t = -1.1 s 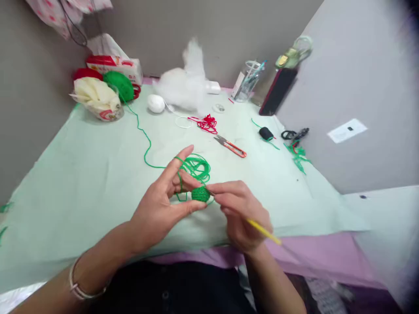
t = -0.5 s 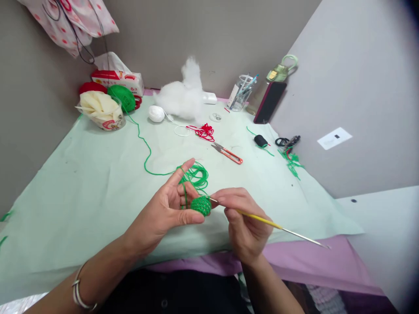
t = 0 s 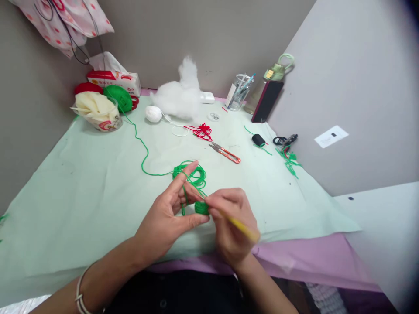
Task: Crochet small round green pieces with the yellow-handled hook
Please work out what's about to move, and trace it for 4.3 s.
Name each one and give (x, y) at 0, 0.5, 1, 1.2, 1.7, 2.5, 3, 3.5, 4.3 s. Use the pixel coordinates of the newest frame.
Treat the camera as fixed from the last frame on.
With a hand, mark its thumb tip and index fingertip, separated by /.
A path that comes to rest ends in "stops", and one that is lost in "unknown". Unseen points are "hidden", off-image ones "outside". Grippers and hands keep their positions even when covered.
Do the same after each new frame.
yellow-handled crochet hook: (240, 227) (263, 201) (248, 196) (249, 190) (254, 204) (268, 224) (256, 203) (241, 245) (261, 193)
left hand: (213, 211)/(197, 159) (206, 206)/(203, 171) (210, 214)/(206, 168) (207, 212)/(206, 169) (207, 212)/(207, 172) (210, 212)/(207, 174) (204, 221)/(214, 184) (214, 216)/(210, 176) (209, 213)/(213, 181)
right hand: (213, 204)/(206, 197) (242, 195)/(234, 193) (226, 196)/(218, 195) (231, 191)/(221, 195) (223, 204)/(211, 204) (235, 211)/(226, 206) (238, 202)/(230, 204) (215, 213)/(209, 206) (246, 192)/(238, 197)

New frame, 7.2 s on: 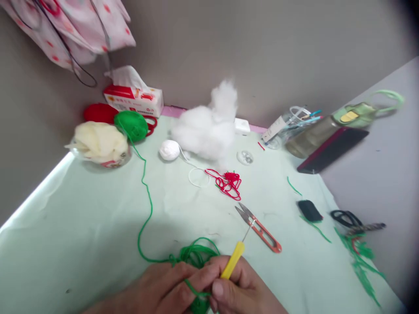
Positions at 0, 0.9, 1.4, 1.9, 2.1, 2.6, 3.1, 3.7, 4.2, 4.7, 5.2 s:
yellow-handled crochet hook: (232, 262) (288, 300) (286, 257) (274, 255) (276, 252) (282, 266) (281, 257) (257, 230) (240, 239) (233, 258) (226, 259)
small round green crochet piece: (200, 304) (208, 277) (215, 266) (211, 253) (217, 257) (236, 308) (225, 278) (210, 237) (197, 218) (201, 242) (206, 233)
right hand: (215, 281)/(199, 291) (235, 271)/(216, 260) (230, 245)/(219, 226) (225, 239)/(228, 252) (238, 240)/(232, 253) (247, 264)/(233, 272) (245, 245)/(231, 257) (227, 210)/(227, 234) (210, 212)/(210, 229) (203, 229)/(192, 221) (193, 244)/(191, 210)

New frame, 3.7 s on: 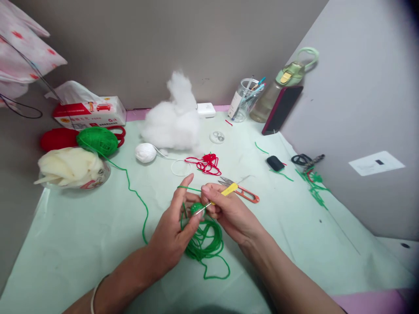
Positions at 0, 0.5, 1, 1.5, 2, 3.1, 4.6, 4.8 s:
yellow-handled crochet hook: (227, 191) (219, 203) (215, 217) (207, 218) (214, 222) (205, 226) (251, 223) (250, 214)
small round green crochet piece: (197, 210) (185, 201) (191, 216) (191, 208) (192, 219) (185, 216) (214, 231) (213, 212)
left hand: (199, 208)/(189, 174) (186, 200)/(189, 174) (200, 203)/(195, 178) (192, 196)/(192, 178) (199, 219)/(206, 188) (192, 207)/(194, 182) unknown
right hand: (200, 185)/(209, 203) (191, 192)/(197, 205) (188, 206)/(179, 203) (182, 219)/(172, 195) (187, 232)/(169, 218) (175, 228)/(163, 208) (215, 222)/(209, 218) (214, 204)/(210, 201)

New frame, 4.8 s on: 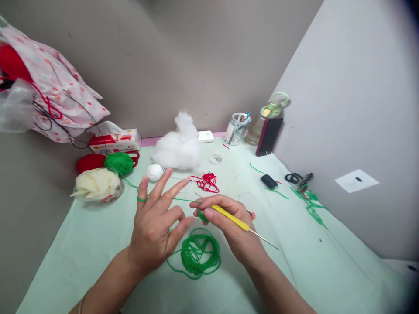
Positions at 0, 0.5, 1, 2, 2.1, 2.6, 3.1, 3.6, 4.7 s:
yellow-handled crochet hook: (230, 217) (220, 213) (225, 215) (220, 211) (220, 214) (226, 197) (227, 207) (227, 194) (240, 245)
small round green crochet piece: (203, 215) (196, 210) (192, 212) (194, 210) (194, 212) (198, 218) (194, 218) (192, 217) (198, 219)
left hand: (189, 218)/(182, 225) (196, 213)/(194, 187) (192, 216)/(185, 180) (197, 216)/(180, 182) (199, 217)/(181, 184) (199, 222)/(180, 179) (194, 224)/(174, 173) (190, 223)/(182, 174) (197, 219)/(195, 184)
right hand: (203, 209)/(201, 208) (196, 204)/(195, 200) (202, 201)/(202, 198) (199, 206)/(195, 201) (200, 208)/(194, 201) (213, 198)/(208, 198) (207, 207)/(198, 205) (217, 198)/(208, 204) (210, 222)/(198, 216)

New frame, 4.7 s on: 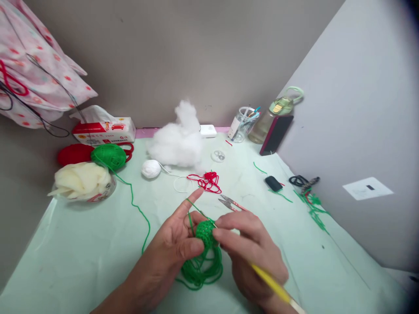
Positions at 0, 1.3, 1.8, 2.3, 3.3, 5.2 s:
yellow-handled crochet hook: (268, 280) (249, 225) (246, 206) (249, 221) (251, 228) (249, 290)
small round green crochet piece: (206, 233) (203, 230) (199, 230) (197, 227) (196, 228) (206, 229)
left hand: (207, 237)/(200, 187) (205, 240)/(200, 191) (199, 238)/(205, 195) (196, 235)/(206, 195) (192, 232)/(207, 195) (213, 238)/(202, 195)
right hand: (222, 239)/(210, 235) (220, 219)/(211, 218) (232, 208)/(220, 216) (222, 224)/(209, 231) (224, 227)/(211, 235) (209, 245)/(199, 245)

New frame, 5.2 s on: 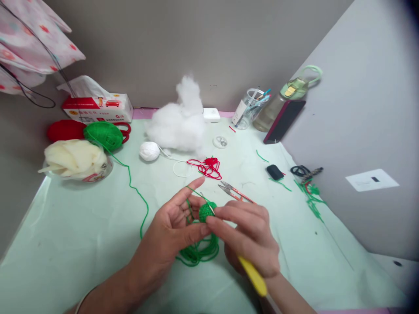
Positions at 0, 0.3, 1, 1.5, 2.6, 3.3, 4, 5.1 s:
yellow-handled crochet hook: (251, 271) (266, 224) (265, 213) (241, 195) (250, 193) (244, 267) (260, 195) (251, 205)
small round green crochet piece: (208, 212) (201, 208) (200, 210) (201, 214) (199, 211) (204, 208) (194, 215) (205, 214)
left hand: (215, 220)/(204, 178) (209, 216)/(197, 169) (204, 217)/(202, 173) (201, 223)/(207, 182) (194, 215)/(206, 182) (213, 212)/(208, 182) (198, 226)/(208, 192) (211, 224)/(209, 183)
right hand: (210, 227)/(200, 226) (230, 212)/(217, 208) (232, 207)/(224, 203) (231, 197)/(222, 199) (228, 196)/(215, 201) (212, 223)/(204, 221) (241, 196)/(230, 200) (221, 201)/(211, 199)

